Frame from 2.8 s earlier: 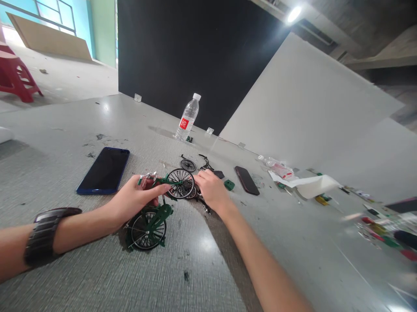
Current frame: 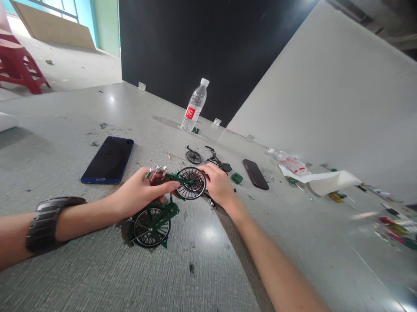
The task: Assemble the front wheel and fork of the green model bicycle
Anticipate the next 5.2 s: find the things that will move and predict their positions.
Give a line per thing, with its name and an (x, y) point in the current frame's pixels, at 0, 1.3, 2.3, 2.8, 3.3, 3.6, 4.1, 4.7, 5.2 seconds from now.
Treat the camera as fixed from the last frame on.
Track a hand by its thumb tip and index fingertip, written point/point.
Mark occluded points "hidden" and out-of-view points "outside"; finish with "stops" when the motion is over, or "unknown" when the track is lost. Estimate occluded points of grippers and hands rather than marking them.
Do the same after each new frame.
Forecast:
green model bicycle: (158, 210) (159, 212) (159, 213) (159, 213) (159, 211) (156, 214) (154, 221) stops
black spoked front wheel: (191, 183) (192, 186) (193, 187) (192, 186) (191, 184) (193, 191) (195, 203) stops
left hand: (181, 183)/(167, 193) (182, 186)/(172, 201) (183, 186)/(170, 201) (182, 187)/(171, 201) (183, 185)/(172, 201) (183, 190)/(171, 203) (185, 201)/(172, 209) stops
right hand: (201, 172)/(194, 172) (200, 171)/(194, 172) (201, 171)/(193, 169) (200, 171)/(194, 172) (211, 166)/(204, 165) (215, 165)/(207, 166) (206, 175)/(196, 176) (208, 166)/(200, 166) (203, 171)/(195, 171)

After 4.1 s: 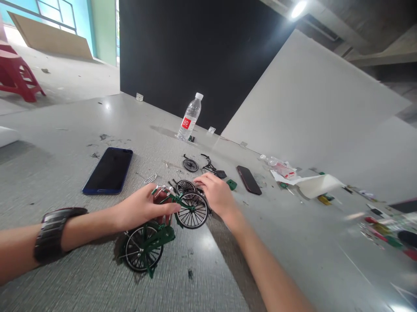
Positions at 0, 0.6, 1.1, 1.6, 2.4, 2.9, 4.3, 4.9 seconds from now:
green model bicycle: (154, 229) (154, 230) (153, 230) (154, 230) (155, 229) (156, 222) (160, 204) (163, 211)
black spoked front wheel: (192, 211) (192, 211) (193, 211) (193, 211) (193, 210) (190, 201) (188, 181) (193, 186)
thin metal axle pin: hidden hidden hidden hidden (205, 181) (205, 182) (196, 202) (191, 204)
left hand: (183, 209)/(171, 216) (183, 209)/(169, 217) (184, 207)/(169, 217) (183, 207)/(170, 217) (184, 208)/(171, 215) (181, 204)/(169, 213) (177, 185)/(169, 189) (180, 193)/(174, 196)
right hand: (202, 183)/(193, 183) (204, 174)/(196, 174) (199, 178)/(191, 178) (202, 179)/(193, 178) (211, 180)/(209, 177) (213, 181)/(208, 180) (200, 199)/(196, 202) (195, 205)/(193, 207)

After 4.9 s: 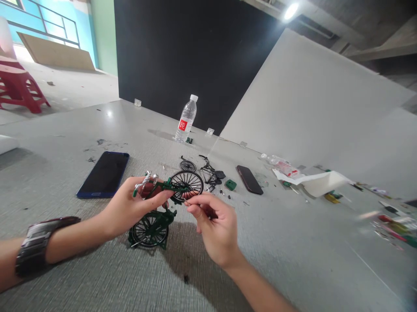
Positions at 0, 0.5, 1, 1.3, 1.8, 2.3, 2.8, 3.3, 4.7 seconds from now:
green model bicycle: (155, 212) (154, 213) (154, 210) (154, 210) (154, 204) (154, 203) (156, 202) (155, 202) (153, 212)
black spoked front wheel: (186, 185) (186, 186) (189, 189) (191, 191) (191, 193) (191, 196) (190, 197) (189, 200) (186, 208)
thin metal axle pin: (184, 204) (184, 204) (189, 203) (190, 203) (191, 205) (192, 206) (189, 207) (187, 209) (185, 217)
left hand: (173, 193)/(167, 197) (172, 192)/(168, 199) (165, 198)/(165, 200) (168, 199)/(164, 203) (164, 202)/(168, 202) (165, 205)/(178, 201) (165, 202)/(172, 199) (165, 204)/(180, 201) (168, 212)/(175, 204)
right hand: (189, 205)/(186, 207) (188, 204)/(186, 207) (191, 206)/(191, 205) (192, 208)/(192, 206) (193, 210)/(194, 210) (190, 212)/(190, 216) (190, 212)/(187, 216) (186, 215)/(185, 218) (179, 224)/(177, 229)

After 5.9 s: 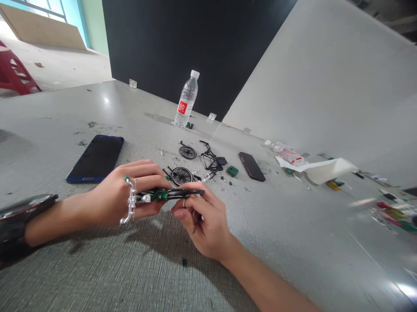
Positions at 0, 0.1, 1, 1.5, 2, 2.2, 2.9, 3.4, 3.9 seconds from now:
left hand: (165, 197)/(173, 191) (165, 196)/(173, 191) (164, 196)/(171, 191) (163, 194)/(171, 190) (162, 196)/(185, 184) (161, 196)/(190, 184) (163, 195)/(191, 184) (162, 195)/(188, 185) (158, 192)/(189, 184)
right hand: (175, 212)/(176, 217) (175, 212)/(175, 216) (175, 208)/(173, 213) (175, 208)/(171, 212) (177, 207)/(172, 210) (175, 208)/(173, 210) stops

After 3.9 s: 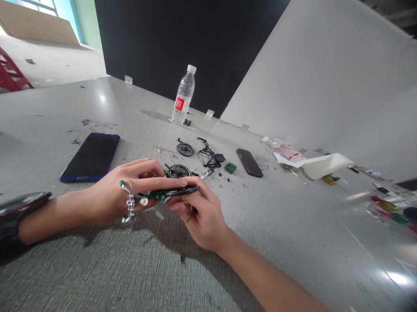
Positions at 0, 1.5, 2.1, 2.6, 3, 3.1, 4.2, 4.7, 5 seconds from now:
black spoked front wheel: (180, 191) (184, 190) (183, 190) (182, 191) (182, 191) (182, 191) (182, 194) (183, 198) (185, 198)
left hand: (155, 189)/(186, 181) (159, 193)/(185, 183) (160, 191)/(185, 180) (165, 198)/(185, 181) (164, 197)/(184, 181) (164, 197)/(185, 181) (161, 198)/(181, 187) (158, 197)/(178, 192) (159, 196)/(183, 189)
right hand: (173, 205)/(168, 205) (182, 199)/(171, 205) (181, 201)/(169, 198) (180, 200)/(175, 207) (180, 200)/(170, 203) (179, 201)/(171, 203) (173, 202)/(169, 206) stops

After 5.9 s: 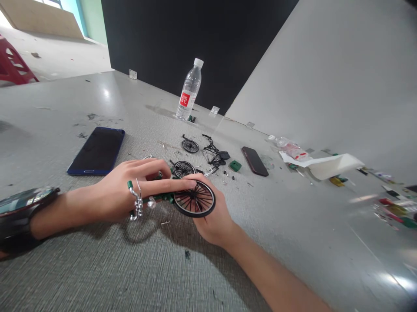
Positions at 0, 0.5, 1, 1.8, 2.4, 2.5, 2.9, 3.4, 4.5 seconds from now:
black spoked front wheel: (194, 198) (192, 195) (193, 190) (194, 180) (195, 180) (195, 179) (193, 180) (187, 182) (206, 162)
thin metal axle pin: (166, 223) (166, 223) (177, 225) (194, 195) (205, 174) (209, 172) (200, 189) (199, 181) hidden
left hand: (164, 185)/(194, 182) (163, 186)/(192, 183) (163, 186)/(191, 183) (161, 185)/(190, 181) (165, 187)/(190, 179) (163, 186)/(190, 179) (161, 184)/(191, 179) (164, 185)/(191, 178) (174, 161)/(182, 153)
right hand: (186, 197)/(178, 187) (175, 205)/(170, 200) (172, 220)/(169, 225) (179, 205)/(166, 204) (206, 172)/(204, 176) (209, 171)/(208, 174) (200, 179)/(203, 185) (193, 181)/(194, 186) (213, 169)/(208, 171)

